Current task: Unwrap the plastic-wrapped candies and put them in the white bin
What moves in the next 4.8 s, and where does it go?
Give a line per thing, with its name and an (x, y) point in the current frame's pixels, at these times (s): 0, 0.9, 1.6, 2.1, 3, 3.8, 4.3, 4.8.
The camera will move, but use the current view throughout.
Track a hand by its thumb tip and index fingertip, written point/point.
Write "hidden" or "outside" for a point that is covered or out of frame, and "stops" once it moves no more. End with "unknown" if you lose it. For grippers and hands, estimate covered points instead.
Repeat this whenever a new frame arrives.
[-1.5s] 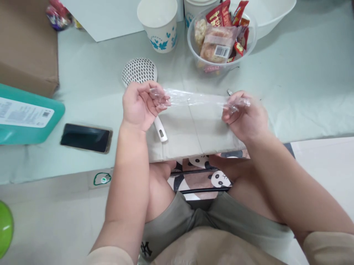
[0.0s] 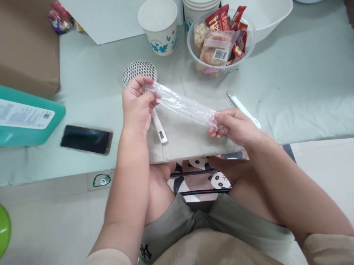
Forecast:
clear plastic wrap: (184, 106) (182, 116) (182, 115) (182, 111) (182, 113) (180, 114) (174, 103) (191, 109)
left hand: (158, 93)/(149, 82) (163, 97)/(160, 84) (163, 94)/(159, 84) (159, 93)/(153, 84) (155, 100)/(156, 84) (158, 91)/(160, 86) (168, 82)/(147, 65) (205, 107)/(196, 106)
right hand: (207, 117)/(211, 128) (197, 143)/(197, 154) (198, 134)/(192, 138) (217, 135)/(204, 131) (203, 134)/(205, 139) (203, 141)/(197, 144) (195, 140)/(187, 142) (205, 127)/(192, 120)

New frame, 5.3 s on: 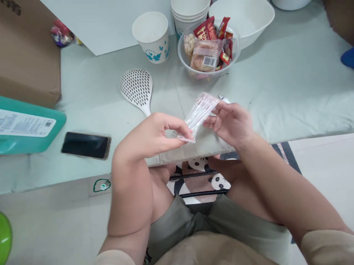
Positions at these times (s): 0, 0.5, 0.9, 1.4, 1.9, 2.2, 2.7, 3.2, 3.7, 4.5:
clear plastic wrap: (199, 112) (212, 99) (210, 104) (201, 111) (197, 111) (197, 114) (196, 122) (193, 115) (192, 120) (196, 126)
left hand: (190, 142)/(193, 145) (184, 129)/(186, 129) (183, 127)/(184, 126) (176, 121)/(179, 120) (170, 100)/(167, 98) (192, 112)/(187, 105) (191, 120)/(198, 122) (191, 117)/(190, 120) (192, 130)/(201, 118) (197, 118)/(197, 112)
right hand: (216, 105)/(203, 105) (228, 98)/(203, 97) (226, 99)/(208, 108) (208, 111)/(212, 127) (205, 112)/(206, 121) (199, 117)/(196, 126) (193, 125)/(192, 131) (195, 120)/(199, 115) (195, 119)/(199, 118) (204, 112)/(205, 110)

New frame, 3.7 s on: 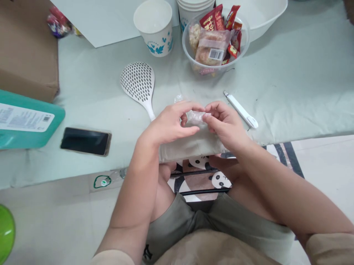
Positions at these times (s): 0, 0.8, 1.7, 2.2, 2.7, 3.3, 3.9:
clear plastic wrap: (196, 117) (200, 123) (199, 124) (197, 124) (201, 121) (194, 112) (203, 118)
left hand: (196, 127)/(205, 114) (202, 114)/(201, 108) (204, 113)/(201, 111) (206, 119)/(204, 109) (200, 110)/(193, 106) (189, 100)/(185, 99) (200, 113)/(200, 117)
right hand: (199, 115)/(203, 115) (210, 108)/(210, 106) (199, 121)/(202, 99) (199, 115)/(201, 109) (198, 119)/(201, 101) (201, 124)/(199, 107) (199, 121)/(196, 108)

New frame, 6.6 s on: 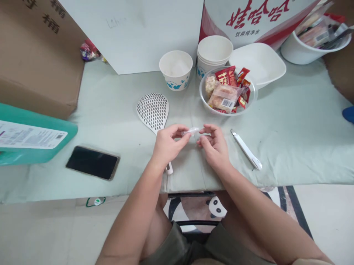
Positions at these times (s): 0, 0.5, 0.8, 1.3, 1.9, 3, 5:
clear plastic wrap: (194, 132) (173, 91) (171, 65) (182, 79) stops
clear plastic bowl of snacks: (228, 92) (228, 92) (228, 92) (228, 92) (228, 92) (250, 105) (320, 44)
left hand: (191, 134)/(190, 132) (169, 97)/(169, 95) (172, 77)/(167, 60) (174, 89)/(173, 82) (178, 103)/(171, 100) (216, 136)/(213, 147) (232, 135)/(226, 151)
right hand: (199, 137)/(202, 128) (199, 141)/(198, 134) (200, 138)/(200, 132) (221, 125)/(229, 108) (223, 125)/(233, 112) (248, 128)/(254, 131) (303, 61)/(332, 48)

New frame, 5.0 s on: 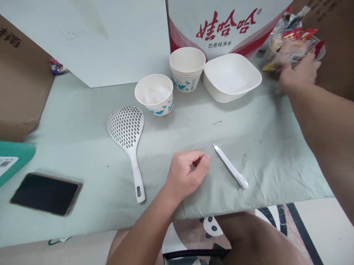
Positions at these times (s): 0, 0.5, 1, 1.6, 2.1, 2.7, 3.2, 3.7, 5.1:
clear plastic wrap: (154, 93) (154, 93) (154, 93) (154, 93) (196, 128) (285, 75) hidden hidden hidden
clear plastic bowl of snacks: (293, 53) (277, 44) (286, 39) (286, 39) (286, 39) (286, 39) (286, 39) (286, 39) hidden
white paper cup with blue leaf print: (155, 95) (155, 95) (155, 95) (154, 95) (197, 126) (285, 77) (290, 67) (290, 67) hidden
white slotted spoon: (129, 140) (129, 140) (129, 140) (129, 140) (129, 140) (129, 140) (129, 140) (129, 140) (21, 108)
left hand: (208, 155)/(203, 173) (202, 156)/(198, 173) (185, 152)/(186, 157) (145, 142)/(148, 135) (182, 138)/(175, 121) unknown
right hand: (280, 69)/(305, 57) (275, 60)/(306, 39) (279, 85)/(291, 59) (150, 108)/(150, 110) (198, 152)/(192, 154) (302, 88)/(293, 84) (287, 102)/(303, 79) (158, 162)/(152, 143) (16, 148)/(43, 140)

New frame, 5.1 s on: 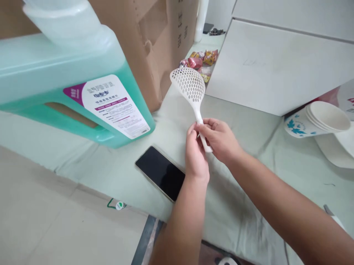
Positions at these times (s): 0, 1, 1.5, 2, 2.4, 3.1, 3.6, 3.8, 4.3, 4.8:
white slotted spoon: (191, 93) (203, 57) (200, 68) (196, 80) (193, 93) (201, 86) (198, 103) (203, 110) (209, 129) (203, 102)
pile of colorful wrapped candies: (200, 63) (191, 65) (188, 73) (184, 84) (181, 99) (180, 115) (179, 116) (180, 120) (184, 124) (187, 127)
left hand: (192, 129)/(200, 119) (183, 130)/(192, 121) (175, 131)/(183, 121) (172, 130)/(181, 119) (172, 134)/(180, 126) (171, 136)/(180, 128) (171, 136)/(183, 129) (172, 136)/(185, 130) (182, 136)/(193, 131) (184, 137)/(194, 136)
right hand: (192, 125)/(197, 124) (198, 70)/(191, 75) unknown

